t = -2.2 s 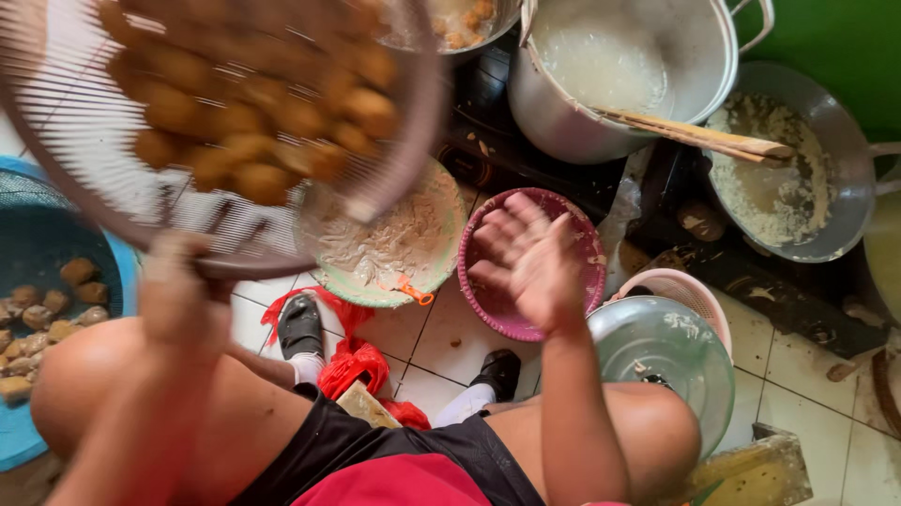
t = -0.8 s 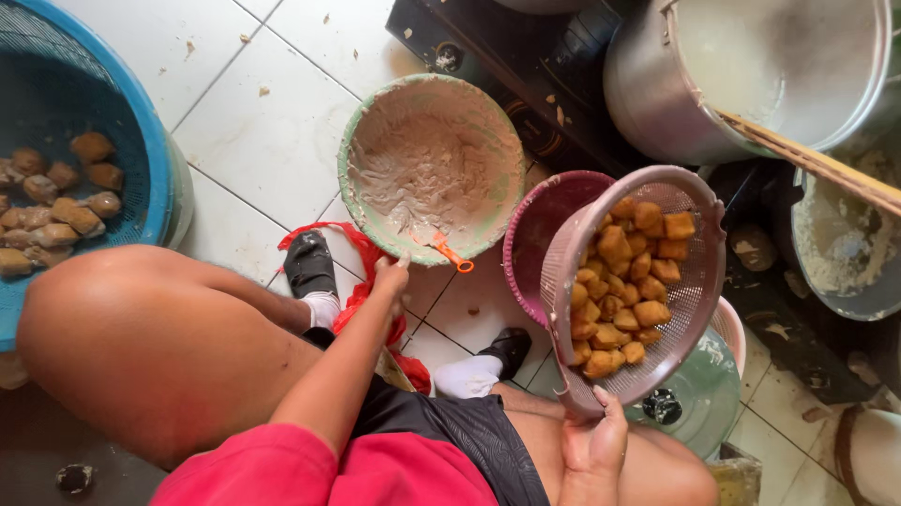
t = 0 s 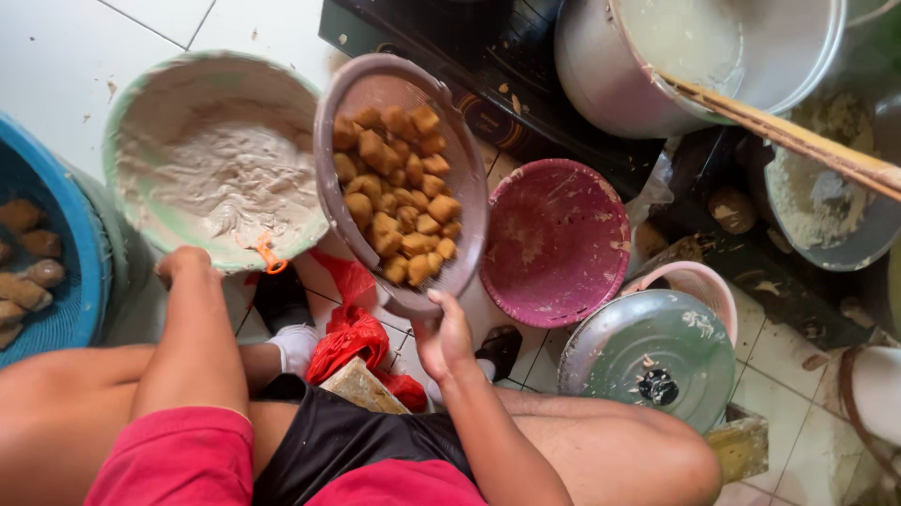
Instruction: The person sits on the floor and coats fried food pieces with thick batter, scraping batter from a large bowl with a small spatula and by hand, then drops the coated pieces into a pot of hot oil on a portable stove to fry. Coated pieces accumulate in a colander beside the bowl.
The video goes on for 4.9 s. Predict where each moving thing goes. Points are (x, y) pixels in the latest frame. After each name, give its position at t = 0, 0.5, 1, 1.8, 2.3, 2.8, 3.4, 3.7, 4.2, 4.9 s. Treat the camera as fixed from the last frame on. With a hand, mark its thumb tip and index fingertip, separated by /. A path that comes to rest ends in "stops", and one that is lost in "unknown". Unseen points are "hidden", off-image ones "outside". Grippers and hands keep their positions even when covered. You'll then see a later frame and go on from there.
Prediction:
mauve plastic colander of fried pieces: (401, 183) (408, 221) (408, 221) (490, 228) (515, 246) stops
green bowl of batter: (220, 162) (205, 150) (210, 150) (210, 150) (213, 157) (214, 156) (366, 179) (380, 182) stops
small orange spatula: (265, 252) (265, 252) (265, 252) (265, 252) (259, 253) (254, 247) (334, 256) stops
magenta plastic basin: (553, 243) (553, 243) (588, 240) outside outside hidden hidden hidden hidden hidden
wire skimmer with bamboo handle: (725, 107) (725, 107) (725, 107) (725, 107) (725, 107) (725, 107) (725, 107) (725, 107) (734, 67) outside
left hand: (186, 247)/(182, 251) (181, 252)/(183, 254) (246, 252)/(236, 280) (435, 246)/(417, 242) (271, 221)/(220, 245) (278, 218)/(250, 231) (356, 238)/(344, 242) (420, 264)/(398, 276) (434, 299)/(424, 245) (430, 332)/(434, 270)
right hand: (435, 292)/(425, 281) (454, 270)/(464, 263) (524, 279)/(517, 263) outside (720, 502)/(699, 482) unknown

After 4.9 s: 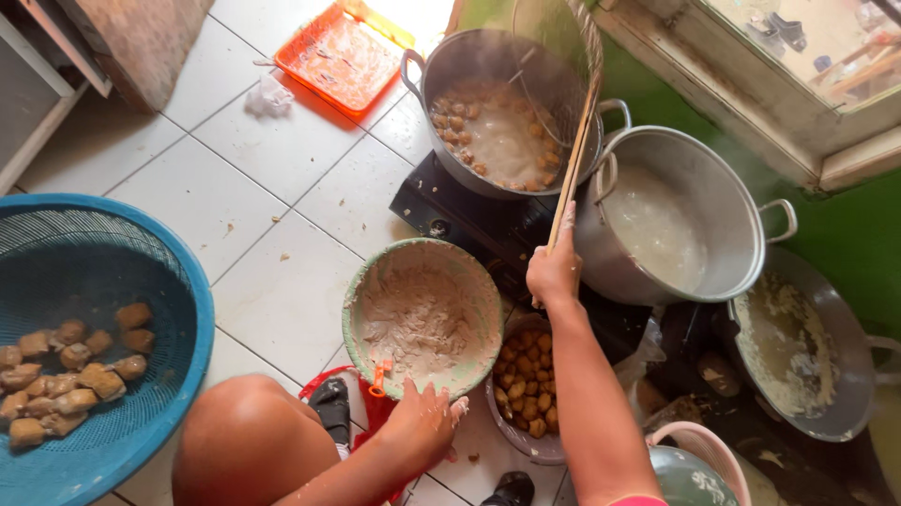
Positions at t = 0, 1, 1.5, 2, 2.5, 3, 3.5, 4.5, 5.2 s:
wire skimmer with bamboo handle: (583, 134) (585, 131) (530, 171) (502, 177) (516, 173) (521, 160) (507, 156) (649, 144) (802, 385)
left hand: (455, 462)/(462, 400) (465, 469)/(479, 423) (469, 493)/(485, 423) (461, 485)/(482, 443) (460, 498)/(479, 440) (462, 491)/(481, 436) (463, 486)/(482, 436) (456, 502)/(479, 443) outside/(448, 473)
right hand: (547, 253)/(578, 205) (539, 232)/(573, 191) (521, 227)/(531, 204) (538, 219)/(522, 212) (542, 230)/(531, 220) (552, 236)/(539, 218) (543, 250)/(526, 211) (602, 305)/(648, 241) (803, 467)/(787, 447)

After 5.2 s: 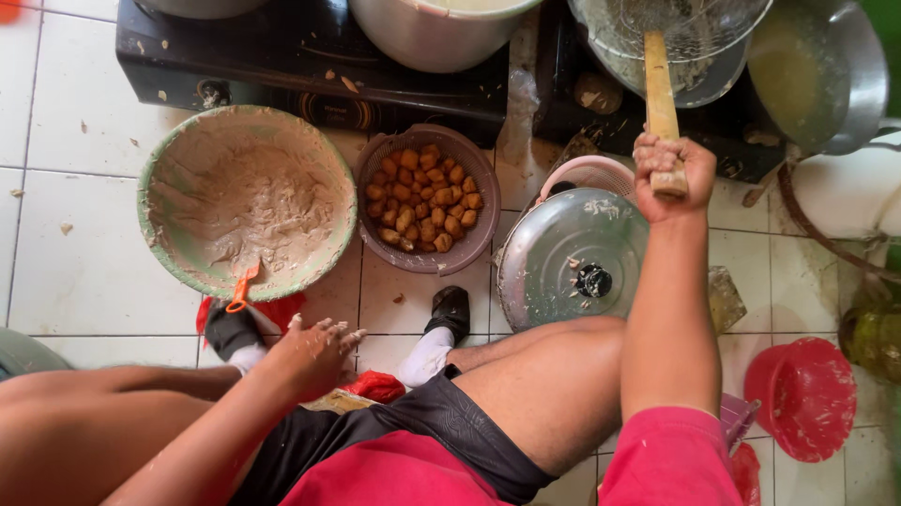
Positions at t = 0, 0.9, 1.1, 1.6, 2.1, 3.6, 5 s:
small orange spatula: (244, 285) (244, 285) (244, 285) (244, 285) (244, 285) (316, 208) (382, 207)
wire skimmer with bamboo handle: (656, 56) (630, 74) stops
fried tofu piece: hidden hidden hidden (417, 204) (283, 196) (191, 283) (340, 205)
left hand: (353, 372)/(365, 330) (360, 339)/(371, 291) (346, 292)/(351, 245) (352, 280)/(341, 221) (253, 199)/(251, 173) (199, 276)/(193, 282) (339, 201)/(337, 202)
right hand: (672, 144)/(656, 133) (412, 237)/(410, 215) (417, 218)/(420, 212) (410, 197)/(408, 196) (316, 201)/(307, 196) (333, 214)/(340, 214) (407, 233)/(397, 239)

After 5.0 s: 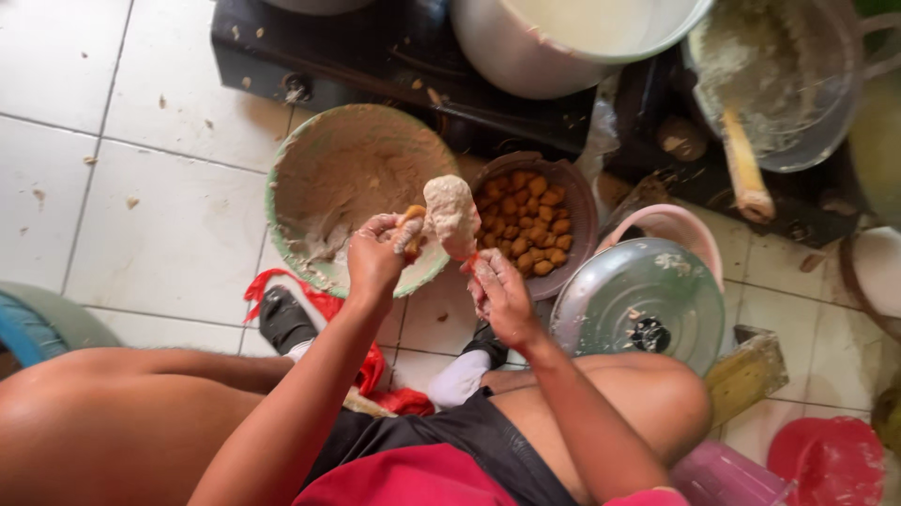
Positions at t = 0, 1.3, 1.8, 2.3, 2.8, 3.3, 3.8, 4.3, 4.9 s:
small orange spatula: (458, 236) (474, 255) (421, 238) (399, 238) (407, 254) (415, 231) (407, 226) (411, 194) (423, 227)
fried tofu piece: (412, 225) (448, 196) hidden hidden hidden hidden hidden hidden hidden
fried tofu piece: hidden hidden hidden hidden hidden (314, 164) (339, 234) (354, 224) (395, 273)
left hand: (413, 222)/(408, 221) (464, 223)/(442, 173) (529, 43)/(542, 9) unknown
right hand: (478, 266)/(466, 270) (499, 286)/(482, 292) (432, 272)/(420, 275) (408, 270)/(393, 274) (410, 287)/(407, 274) (421, 256)/(420, 248) (400, 227)/(394, 219) (408, 211)/(403, 207) (406, 243)/(416, 232)

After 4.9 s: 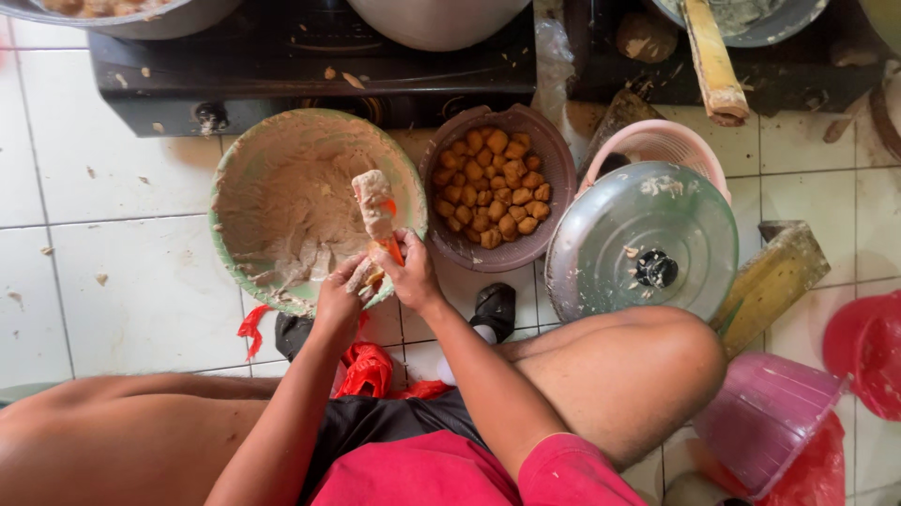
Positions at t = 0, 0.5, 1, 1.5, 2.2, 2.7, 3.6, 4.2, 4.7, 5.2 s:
small orange spatula: (383, 225) (365, 234) (380, 228) (368, 221) (336, 281) (371, 221) (374, 226) (378, 257) (389, 267) (389, 267)
fried tofu piece: (369, 280) (323, 227) (348, 238) (341, 230) (268, 229) (310, 226) (335, 218) (292, 162) outside hidden
left hand: (369, 255)/(366, 240) (318, 207)/(316, 211) (351, 236)/(352, 206) (338, 242)/(333, 201) (263, 245)/(254, 209) (301, 237)/(298, 206) (345, 240)/(326, 203) (317, 185)/(286, 144) outside unknown
right hand: (369, 247)/(379, 232) (386, 249)/(379, 256) (399, 249)/(402, 251) (399, 239)/(397, 239) (350, 286)/(353, 289) (393, 243)/(383, 255) (399, 249)/(387, 257) (396, 291)/(392, 270) (408, 267)/(408, 244) (500, 191)/(509, 180)

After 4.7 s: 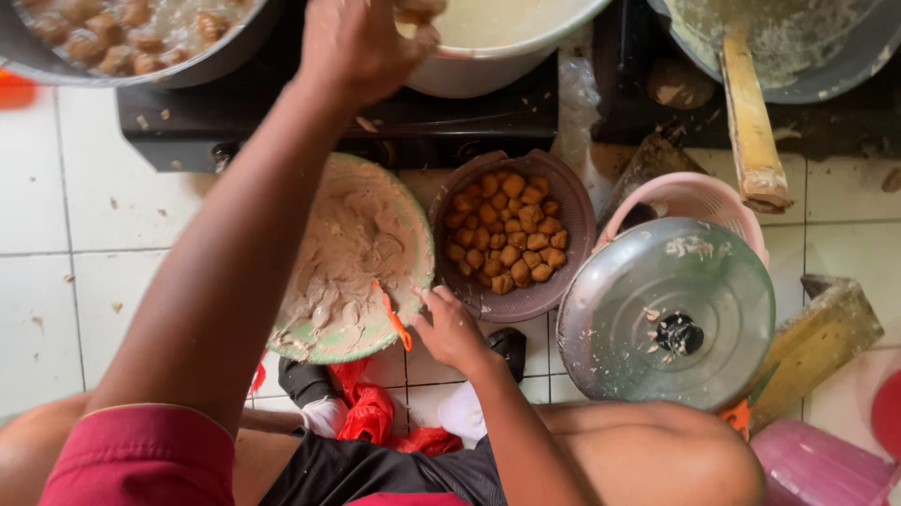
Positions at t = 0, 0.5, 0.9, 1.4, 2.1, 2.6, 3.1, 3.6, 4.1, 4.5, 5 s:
small orange spatula: (390, 309) (390, 309) (390, 309) (390, 309) (345, 291) (321, 326) (344, 287) (393, 264) (437, 263) (399, 271) (407, 281)
fried tofu piece: hidden hidden (520, 217) (372, 300) (259, 333) (261, 334) (245, 335) (366, 272) (364, 266) (352, 286) (376, 289)
right hand: (412, 314)/(415, 289) (515, 233)/(525, 222) (522, 216)/(534, 212) (394, 297)/(391, 295) (384, 302)/(379, 297) (340, 337)/(335, 330) (365, 315)/(356, 305) (414, 303)/(404, 295) (458, 293)/(454, 278) (430, 303)/(428, 286) (433, 320)/(420, 311)

